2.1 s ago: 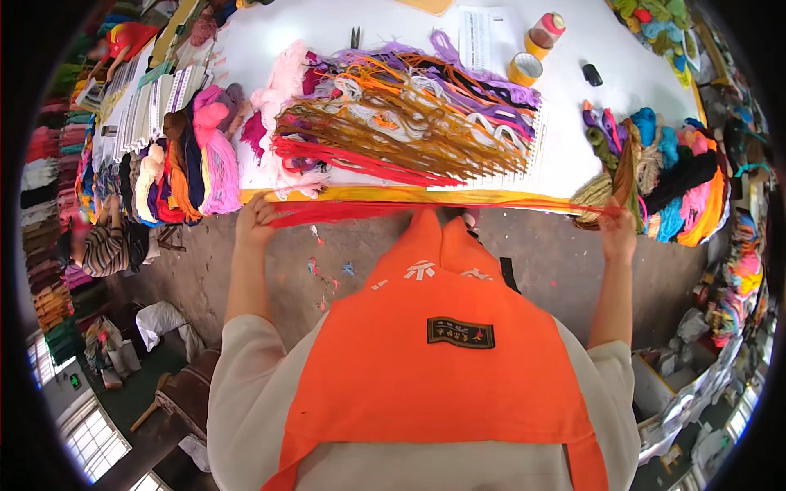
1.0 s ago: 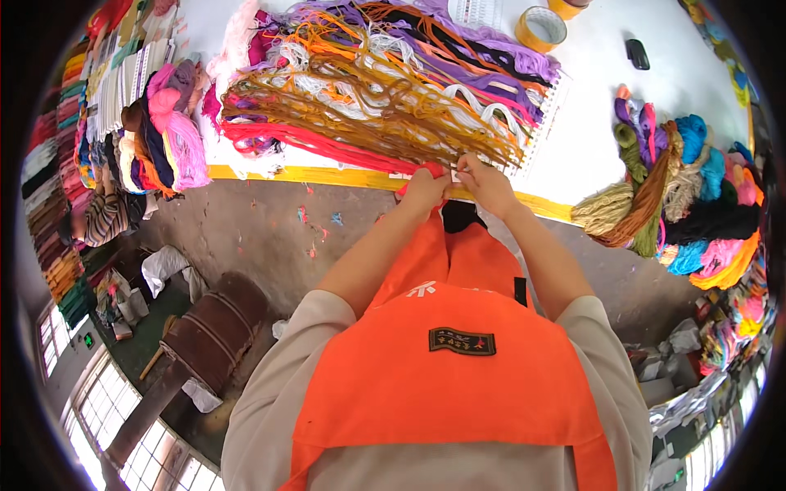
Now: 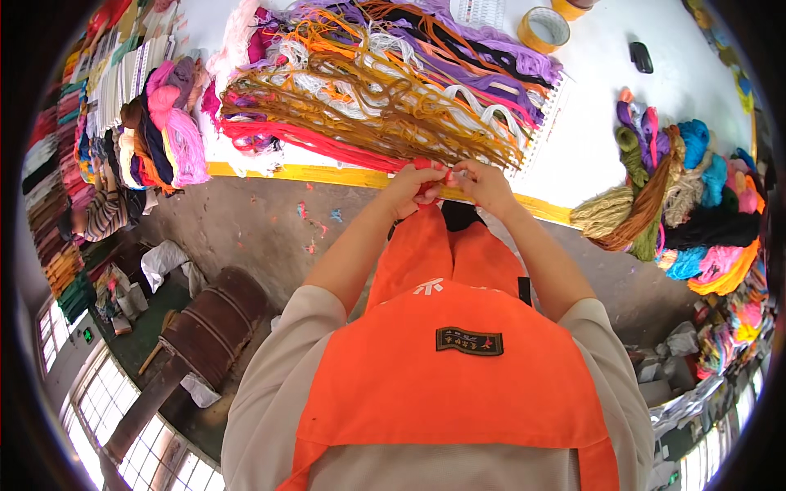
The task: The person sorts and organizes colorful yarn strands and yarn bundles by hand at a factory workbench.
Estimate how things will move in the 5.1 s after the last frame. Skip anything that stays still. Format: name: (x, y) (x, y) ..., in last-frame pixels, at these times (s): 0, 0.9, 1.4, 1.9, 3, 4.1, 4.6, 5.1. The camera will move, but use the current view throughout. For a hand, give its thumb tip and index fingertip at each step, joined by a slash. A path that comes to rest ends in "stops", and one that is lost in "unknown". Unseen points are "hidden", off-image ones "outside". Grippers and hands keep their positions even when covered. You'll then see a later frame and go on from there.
red yarn bundle: (425, 174) (278, 173) (333, 200) (313, 238) (312, 237) (321, 246) (319, 179) (237, 202)
thin red yarn strand: hidden hidden hidden hidden hidden hidden (510, 198) (591, 255)
left hand: (441, 173)/(447, 174) (253, 138)/(267, 143) (292, 156)/(351, 135) (284, 193)/(342, 179) (279, 211)/(359, 172) (313, 214)/(356, 198) (255, 161)/(262, 170) (191, 195)/(196, 193)
right hand: (457, 180)/(459, 174) (454, 183)/(462, 168) (382, 177)/(387, 161) (340, 209)/(340, 204) (320, 223)/(325, 216) (361, 226)/(353, 218) (599, 210)/(588, 208) (657, 281)/(655, 276)

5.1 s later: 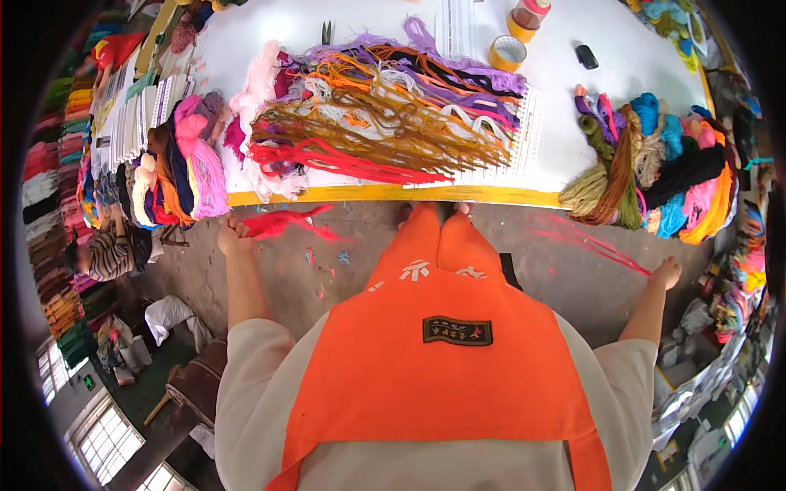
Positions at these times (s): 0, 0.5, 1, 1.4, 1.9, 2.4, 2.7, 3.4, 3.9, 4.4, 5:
red yarn bundle: (276, 223) (401, 189) (453, 183) (445, 176) (435, 173) (465, 184) (395, 194) (404, 168) (387, 176) (364, 187) (363, 197)
thin red yarn strand: (602, 248) (552, 207) (472, 182) (468, 181) (464, 177) (475, 183) (438, 178) hidden hidden hidden hidden
left hand: (234, 215)/(239, 212) (444, 170)/(451, 177) (473, 183)/(473, 188) (458, 180)/(459, 187) (456, 172)/(456, 178) (475, 185)/(472, 192) (372, 163)/(368, 168) (377, 133)/(414, 124) (379, 140)/(407, 134) (326, 141)/(391, 142) (337, 152)/(383, 148)
right hand: (667, 251)/(665, 249) (497, 178)/(498, 179) (478, 179)/(481, 179) (478, 179)/(482, 179) (478, 181)/(478, 178) (476, 184)/(475, 176) (475, 189)/(482, 176) (446, 149)/(446, 145) (401, 159)/(400, 156) (394, 162)/(391, 158) (389, 168)/(382, 168)

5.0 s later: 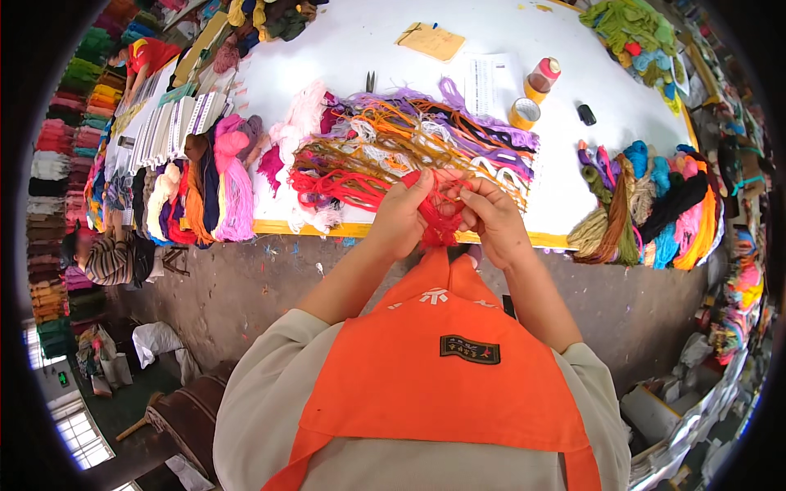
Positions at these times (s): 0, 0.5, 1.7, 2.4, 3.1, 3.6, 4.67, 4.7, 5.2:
red yarn bundle: (437, 214) (436, 217) (468, 212) (487, 203) (346, 185) (419, 191) (430, 204) (429, 205) (441, 212)
thin red yarn strand: hidden hidden hidden hidden (582, 256) (586, 256) (489, 220) (489, 220) (501, 225)
left hand: (425, 169)/(460, 173) (431, 174)/(461, 176) (469, 173)/(492, 171) (488, 169)/(492, 177) (227, 132)/(228, 128) (473, 208)/(475, 213) (478, 216)/(475, 224) (478, 216)/(475, 224) (500, 230)/(503, 231)
right hand: (464, 190)/(456, 190) (463, 195)/(455, 195) (490, 191)/(485, 185) (515, 180)/(510, 179) (654, 258)/(652, 263) (540, 227)/(538, 227) (502, 222)/(502, 220) stops

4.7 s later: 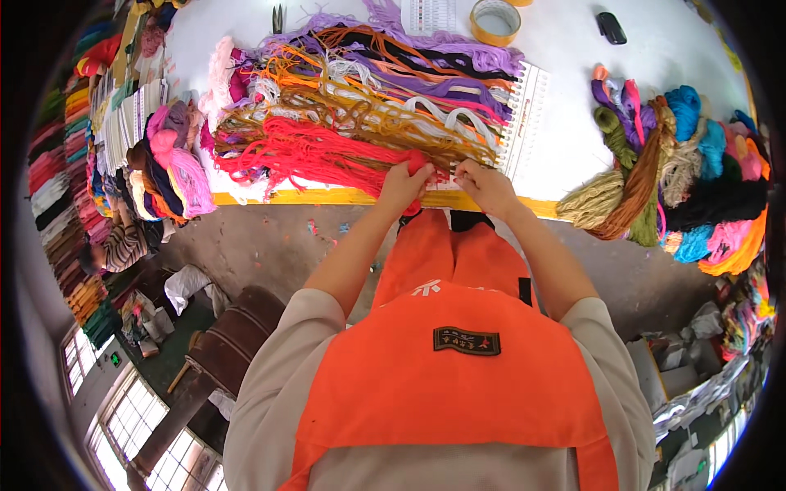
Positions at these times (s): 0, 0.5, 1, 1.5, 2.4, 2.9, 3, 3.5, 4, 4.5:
red yarn bundle: (362, 162) (376, 171) (345, 171) (292, 173) (307, 224) (308, 231) (310, 231) (318, 223) (325, 235) (332, 240)
thin red yarn strand: (445, 176) (459, 184) (426, 182) hidden hidden hidden hidden hidden hidden hidden
left hand: (430, 170)/(427, 179) (457, 192)/(464, 191) (333, 167)/(333, 175) (300, 155)/(330, 159) (279, 173)/(338, 169) (256, 171)/(342, 167) (257, 172)/(345, 164) (269, 176)/(358, 165) (297, 189)/(351, 179) (299, 188)/(355, 188)
right hand: (460, 180)/(463, 175) (458, 187)/(462, 180) (461, 189)/(468, 174) (458, 190)/(465, 169) (355, 189)/(347, 195) (359, 192)/(354, 202) (359, 194)/(354, 201) (367, 197)/(363, 196) (354, 221)/(355, 217) (369, 220)/(370, 216)

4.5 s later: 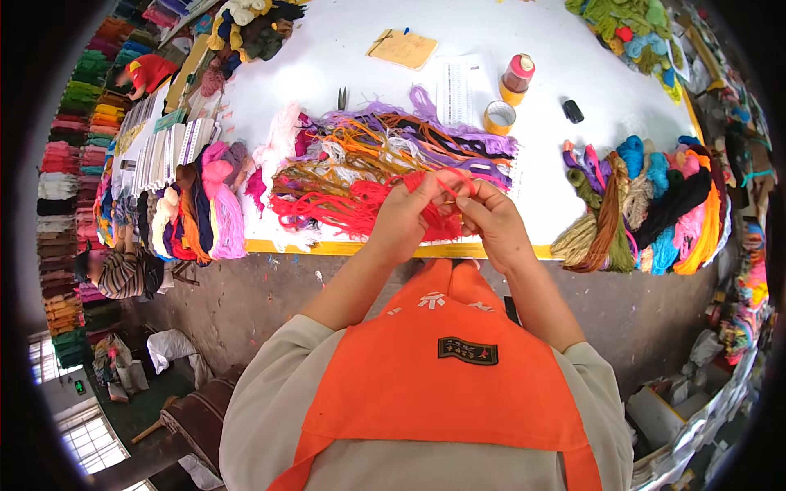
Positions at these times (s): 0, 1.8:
red yarn bundle: (435, 214) (352, 208)
left hand: (427, 172)/(456, 178) (357, 183)/(362, 182)
right hand: (460, 199)/(459, 200) (593, 254)/(593, 246)

